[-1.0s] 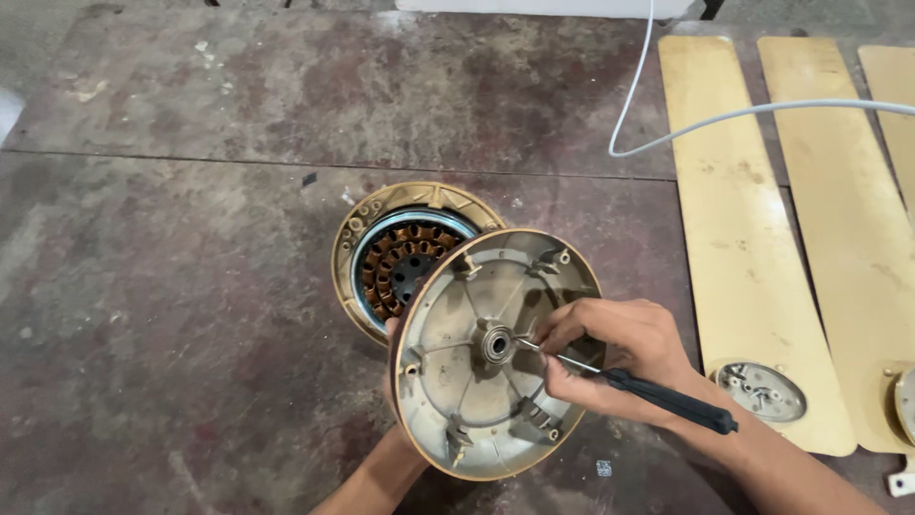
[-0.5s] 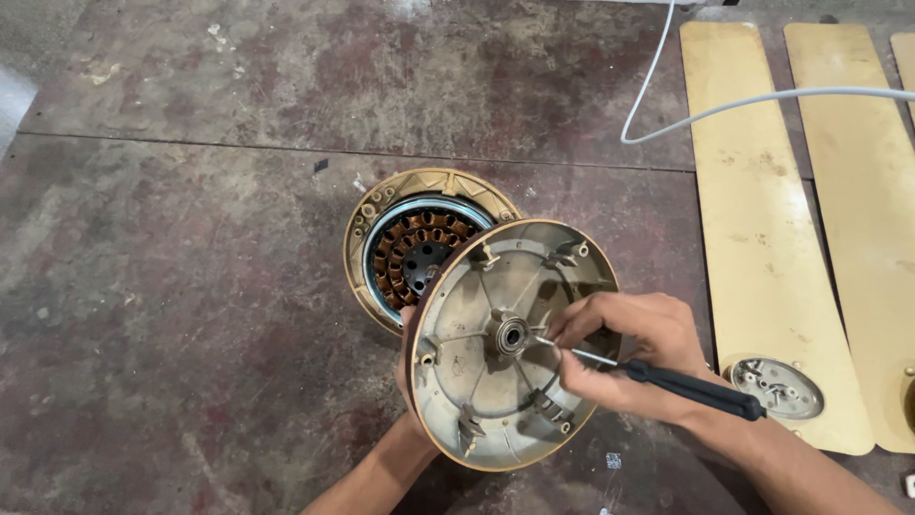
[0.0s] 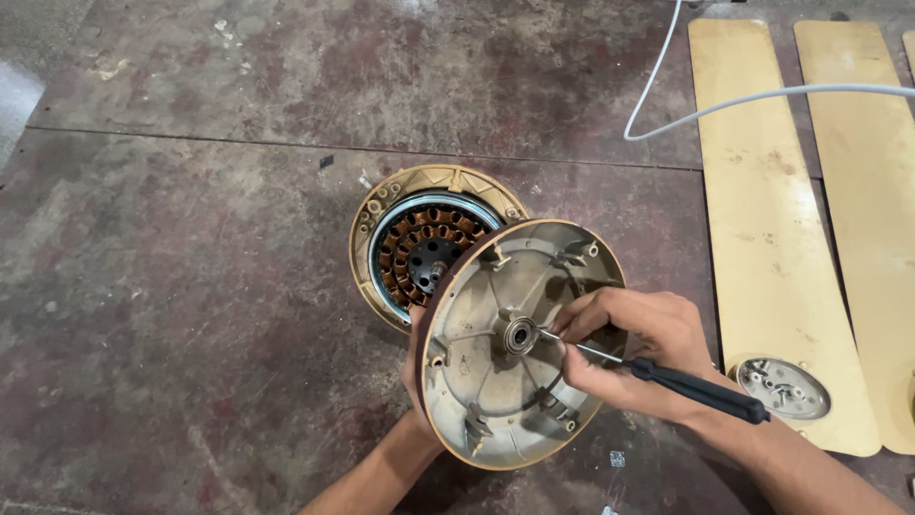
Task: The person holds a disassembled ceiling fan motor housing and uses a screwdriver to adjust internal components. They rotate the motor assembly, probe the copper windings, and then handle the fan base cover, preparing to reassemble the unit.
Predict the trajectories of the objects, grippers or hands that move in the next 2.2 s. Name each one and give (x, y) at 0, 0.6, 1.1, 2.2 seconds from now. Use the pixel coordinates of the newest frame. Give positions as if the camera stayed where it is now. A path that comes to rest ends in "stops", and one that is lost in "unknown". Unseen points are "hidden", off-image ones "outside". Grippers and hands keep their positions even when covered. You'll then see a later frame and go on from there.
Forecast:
black-handled screwdriver: (656, 373) (654, 378) (636, 383) (637, 379)

